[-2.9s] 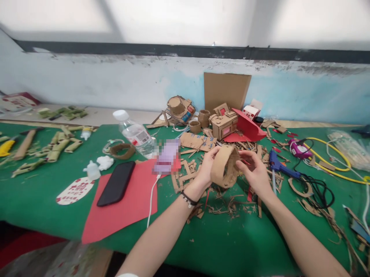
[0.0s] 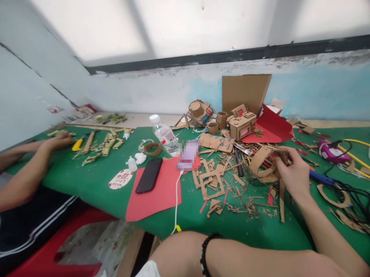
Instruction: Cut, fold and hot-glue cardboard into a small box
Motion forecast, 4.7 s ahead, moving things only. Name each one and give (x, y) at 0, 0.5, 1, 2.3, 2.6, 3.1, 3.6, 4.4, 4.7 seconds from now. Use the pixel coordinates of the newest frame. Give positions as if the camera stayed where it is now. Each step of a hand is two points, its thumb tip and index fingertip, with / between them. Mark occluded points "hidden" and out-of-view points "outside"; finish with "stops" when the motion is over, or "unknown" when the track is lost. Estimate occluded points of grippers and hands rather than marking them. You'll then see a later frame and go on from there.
large cardboard ring: (267, 164) (267, 165) (270, 156) (266, 165) (269, 164) (265, 165) (263, 167) (261, 170) (259, 169)
right hand: (275, 155)/(276, 149) (275, 155)/(276, 149) (276, 154)/(277, 149) (272, 156)/(272, 150) (274, 154)/(275, 150) (272, 155)/(272, 150) (269, 156)/(269, 151) (267, 158)/(266, 152) (265, 160)/(263, 153)

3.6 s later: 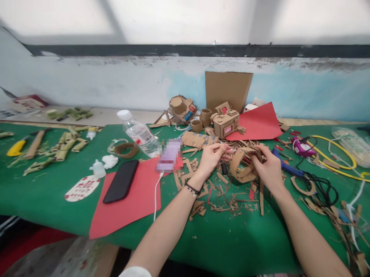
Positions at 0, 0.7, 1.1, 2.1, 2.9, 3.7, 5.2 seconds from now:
large cardboard ring: (245, 165) (243, 167) (241, 167) (243, 171) (252, 160) (249, 167) (250, 168)
left hand: (230, 144)/(230, 149) (229, 142)/(234, 148) (244, 158)/(243, 148) (243, 155)/(243, 150) (237, 148)/(237, 151) (233, 147)/(235, 148) unknown
right hand: (250, 154)/(251, 149) (249, 156)/(248, 150) (247, 157)/(245, 150) (246, 159)/(243, 156) (260, 150)/(260, 149) (253, 153)/(253, 150) (252, 157)/(255, 150)

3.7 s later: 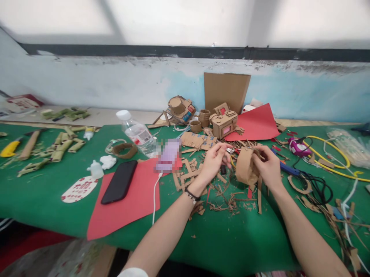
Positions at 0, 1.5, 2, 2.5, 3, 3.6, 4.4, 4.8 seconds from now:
large cardboard ring: (247, 166) (249, 168) (247, 166) (246, 167) (250, 167) (244, 170) (242, 172) (239, 170)

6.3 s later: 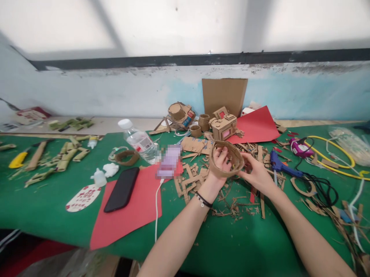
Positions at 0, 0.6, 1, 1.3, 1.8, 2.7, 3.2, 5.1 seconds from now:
large cardboard ring: (226, 159) (249, 169) (253, 164) (250, 168) stops
right hand: (235, 170)/(236, 157) (246, 159)/(245, 161) (256, 154)/(255, 153) (253, 157)/(253, 153) (249, 160)/(246, 156) (247, 160)/(246, 158) (245, 162)/(243, 158) (255, 159)/(251, 152)

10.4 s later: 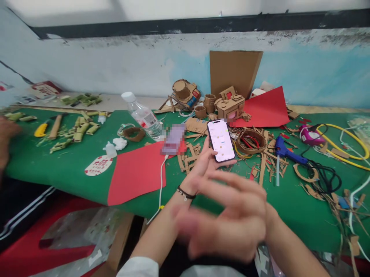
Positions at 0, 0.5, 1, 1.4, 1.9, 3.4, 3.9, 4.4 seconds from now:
left hand: (221, 153)/(215, 131) (229, 161)/(220, 132) (227, 157)/(219, 133) (227, 155)/(219, 133) (223, 154)/(218, 133) (220, 147)/(215, 130) (212, 138)/(219, 136) (218, 140)/(220, 137)
right hand: (213, 191)/(210, 172) (237, 142)/(234, 130) (231, 148)/(236, 130) (229, 150)/(235, 130) (229, 150)/(235, 130) (227, 157)/(232, 129) (229, 153)/(229, 134) (231, 149)/(231, 135)

